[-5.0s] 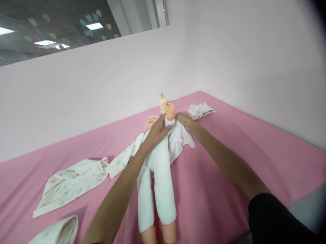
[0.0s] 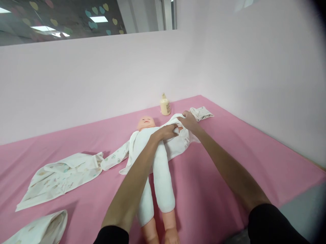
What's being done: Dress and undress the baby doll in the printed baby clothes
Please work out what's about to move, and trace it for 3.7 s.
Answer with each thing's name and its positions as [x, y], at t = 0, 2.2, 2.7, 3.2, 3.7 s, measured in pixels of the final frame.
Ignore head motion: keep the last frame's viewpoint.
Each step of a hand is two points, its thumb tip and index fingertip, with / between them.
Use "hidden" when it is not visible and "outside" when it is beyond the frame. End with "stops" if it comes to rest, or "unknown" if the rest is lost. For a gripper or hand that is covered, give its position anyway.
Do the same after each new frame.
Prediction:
printed long-sleeved baby shirt: [176, 142] [175, 142] [161, 142] [165, 142] [162, 144]
right hand: [179, 118]/[184, 119] [167, 123]/[165, 125] [157, 130]/[157, 132] [160, 130]/[162, 134] [164, 140]/[171, 139]

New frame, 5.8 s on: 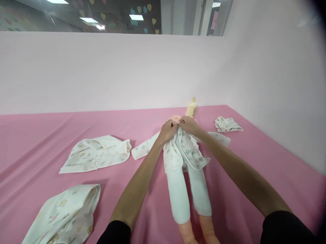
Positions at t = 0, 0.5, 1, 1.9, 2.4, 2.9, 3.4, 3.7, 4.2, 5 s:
right hand: [180, 124]/[180, 127] [181, 129]/[183, 126] [183, 134]/[183, 135] [186, 131]/[186, 129] [193, 126]/[192, 123] [197, 125]/[196, 123] [196, 131]/[196, 132] [192, 130]/[193, 131] [187, 127]/[188, 130] [181, 127]/[179, 130]

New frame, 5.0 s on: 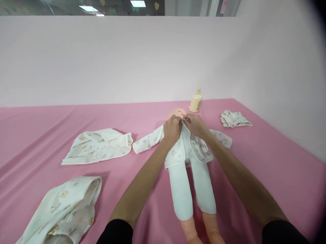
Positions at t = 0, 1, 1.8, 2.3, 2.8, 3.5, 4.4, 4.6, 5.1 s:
printed long-sleeved baby shirt: [183, 144] [182, 143] [183, 142] [183, 143] [184, 143] [184, 142] [191, 142] [192, 142] [182, 141]
left hand: [180, 121]/[180, 123] [179, 120]/[180, 124] [179, 120]/[180, 125] [179, 121]/[179, 126] [178, 121]/[178, 126] [180, 121]/[181, 122] [182, 132]/[180, 133] [180, 133]/[179, 134] unknown
right hand: [184, 120]/[183, 123] [185, 118]/[184, 121] [183, 118]/[183, 118] [183, 119]/[181, 120] [182, 122]/[180, 120] [183, 121]/[183, 118] [189, 128]/[188, 129] [190, 130]/[190, 131] [193, 129]/[191, 127]

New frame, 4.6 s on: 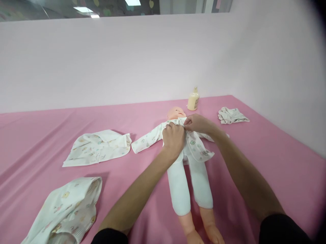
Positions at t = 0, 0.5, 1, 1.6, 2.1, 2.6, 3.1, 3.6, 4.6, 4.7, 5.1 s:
printed long-sleeved baby shirt: [189, 140] [179, 140] [178, 141] [177, 141] [177, 141] [177, 140] [182, 140] stops
right hand: [186, 129]/[187, 129] [190, 127]/[188, 125] [189, 128]/[186, 125] [190, 131]/[188, 128] [190, 129]/[192, 128] [192, 127]/[199, 123] [189, 125]/[187, 126] [187, 125]/[189, 128] [179, 120]/[179, 122] [178, 122]/[179, 122] [181, 122]/[180, 125]

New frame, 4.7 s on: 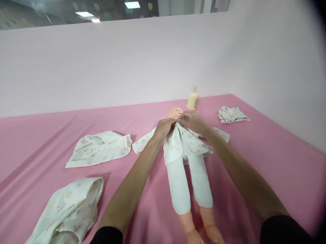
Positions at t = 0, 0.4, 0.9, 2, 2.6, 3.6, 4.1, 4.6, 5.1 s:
printed long-sleeved baby shirt: [181, 140] [181, 140] [182, 140] [181, 141] [183, 137] [181, 128] stops
left hand: [178, 121]/[179, 124] [178, 122]/[179, 127] [177, 122]/[179, 126] [174, 127]/[171, 132] [181, 142]/[179, 142] [161, 137]/[166, 136] [170, 130]/[175, 132] [182, 148]/[181, 144] [171, 143]/[175, 140]
right hand: [177, 122]/[178, 122] [180, 122]/[179, 125] [181, 122]/[180, 121] [183, 131]/[188, 131] [185, 136]/[187, 136] [196, 129]/[196, 130] [194, 131]/[191, 132] stops

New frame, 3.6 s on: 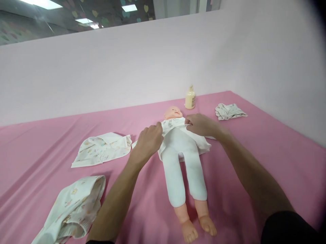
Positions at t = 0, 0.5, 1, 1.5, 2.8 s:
left hand: [156, 137]/[161, 135] [165, 129]/[170, 131] [177, 146]/[177, 143] [166, 142]/[171, 138] [171, 128]/[161, 136]

